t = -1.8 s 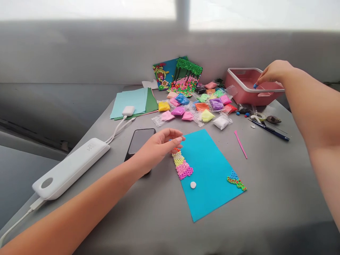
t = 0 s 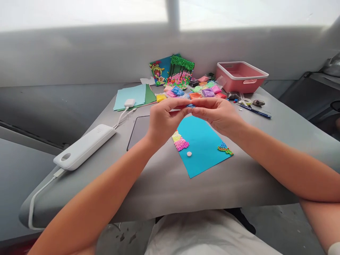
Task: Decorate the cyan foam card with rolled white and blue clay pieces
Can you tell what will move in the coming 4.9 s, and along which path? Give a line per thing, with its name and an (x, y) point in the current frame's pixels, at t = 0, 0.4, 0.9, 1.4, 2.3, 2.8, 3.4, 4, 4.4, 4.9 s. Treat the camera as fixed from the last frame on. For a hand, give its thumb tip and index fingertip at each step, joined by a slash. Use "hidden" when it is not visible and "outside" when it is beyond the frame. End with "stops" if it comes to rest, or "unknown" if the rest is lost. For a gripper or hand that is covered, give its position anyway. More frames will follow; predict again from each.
light blue clay lump: (191, 106) (191, 114) (191, 110) (191, 118) (192, 122) (191, 119) (193, 120) (191, 122) (188, 116) (191, 120)
left hand: (191, 109)/(192, 103) (197, 114)/(193, 117) (189, 109)/(190, 113) (196, 114)/(197, 119) (192, 112)/(193, 121) (194, 118)/(192, 115) (194, 122)/(194, 121) (194, 119)/(193, 125) (192, 112)/(195, 117) (198, 126)/(201, 123)
right hand: (191, 109)/(189, 102) (190, 118)/(192, 116) (199, 107)/(195, 105) (196, 118)/(192, 120) (194, 124)/(189, 119) (194, 122)/(193, 122) (194, 123)/(191, 120) (197, 118)/(196, 121) (198, 119)/(190, 121) (194, 123)/(193, 123)

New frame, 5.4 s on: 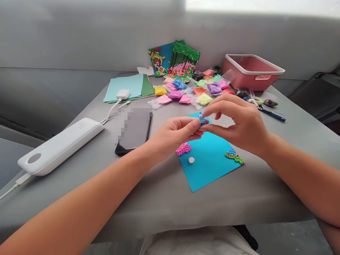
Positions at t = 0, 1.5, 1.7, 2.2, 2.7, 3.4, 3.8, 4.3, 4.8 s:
left hand: (206, 119)/(211, 125) (205, 116)/(209, 124) (201, 113)/(208, 120) (204, 122)/(208, 123) (204, 120)/(204, 127) (203, 117)/(207, 119) (206, 121)/(206, 119) (205, 119)/(208, 117) (205, 122)/(203, 116)
right hand: (203, 123)/(203, 119) (202, 124)/(197, 124) (200, 129)/(195, 122) (203, 125)/(200, 121) (205, 120)/(203, 120) (203, 124)/(196, 119) (209, 119)/(199, 122) (205, 122)/(195, 117) (198, 131)/(197, 123)

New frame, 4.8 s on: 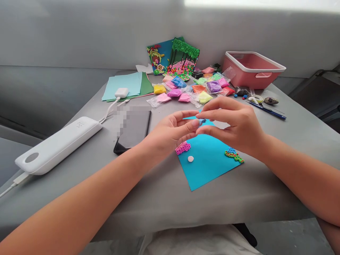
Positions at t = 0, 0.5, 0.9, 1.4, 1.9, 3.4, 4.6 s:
light blue clay lump: (201, 122) (202, 126) (203, 125) (203, 123) (198, 113) (204, 121) (198, 114)
left hand: (204, 120)/(202, 114) (206, 122)/(207, 124) (206, 122)/(201, 110) (206, 126)/(208, 124) (197, 107)/(199, 117) (206, 121)/(211, 121) (199, 111)/(199, 120)
right hand: (198, 130)/(196, 121) (198, 126)/(202, 123) (196, 130)/(200, 121) (201, 127)/(200, 124) (209, 114)/(202, 110) (201, 122)/(196, 114) (217, 93)/(217, 89)

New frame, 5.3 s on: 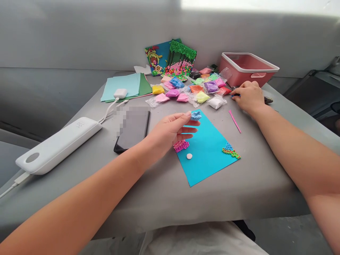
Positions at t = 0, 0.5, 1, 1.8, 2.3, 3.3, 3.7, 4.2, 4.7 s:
light blue clay lump: (195, 115) (192, 114) (191, 113) (190, 113) (184, 100) (182, 104) (181, 102) (180, 104) (182, 105)
small blue clay ball: hidden (208, 99) (202, 111) (206, 109) (196, 117) (196, 116) (196, 113) (200, 105) hidden
left hand: (199, 113)/(197, 120) (192, 107)/(194, 118) (191, 106)/(193, 116) (190, 105)/(193, 116) (196, 110)/(183, 99) (196, 115)/(185, 105) (195, 112)/(182, 103) (193, 111)/(184, 107) (195, 115)/(186, 109)
right hand: (229, 95)/(233, 95) (208, 100)/(205, 98) (204, 110)/(201, 114) (205, 109)/(208, 115) (198, 117)/(201, 121) (199, 116)/(194, 117) (199, 114)/(193, 112) (202, 107)/(201, 104) unknown

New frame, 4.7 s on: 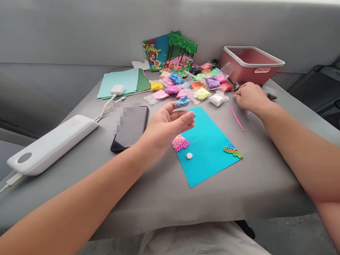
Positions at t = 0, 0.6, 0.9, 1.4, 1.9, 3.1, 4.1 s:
light blue clay lump: (183, 102) (183, 101) (188, 101) (194, 107) (203, 116) (186, 112) (185, 110)
left hand: (197, 113)/(186, 106) (192, 107)/(189, 106) (194, 108)/(192, 108) (195, 99)/(196, 110) (205, 116)/(206, 119) (201, 107)/(196, 121) (188, 93)/(195, 114)

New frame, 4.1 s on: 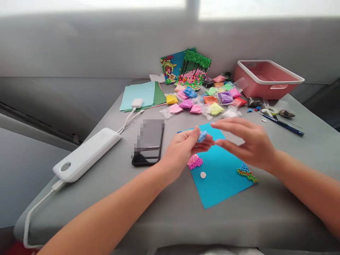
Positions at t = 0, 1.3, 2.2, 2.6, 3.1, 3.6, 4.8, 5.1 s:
light blue clay lump: (202, 137) (191, 110) (169, 78) (173, 75) (187, 92) (186, 96) (184, 109) (180, 105)
clear bag of blue clay: (190, 93) (190, 91) (198, 108) (219, 103) (211, 104) (209, 108) (209, 116) (205, 112)
left hand: (207, 124)/(212, 139) (198, 113)/(194, 111) (211, 113)/(171, 73) (206, 104)/(181, 70) (219, 114)/(192, 91) (214, 117)/(192, 95) (217, 120)/(185, 109) (207, 113)/(181, 103)
right hand: (218, 137)/(210, 125) (194, 101)/(194, 96) (220, 104)/(213, 108) (224, 108)/(221, 114) (212, 118)/(212, 123) (221, 109)/(225, 113) (214, 126)/(211, 125) (223, 111)/(223, 112)

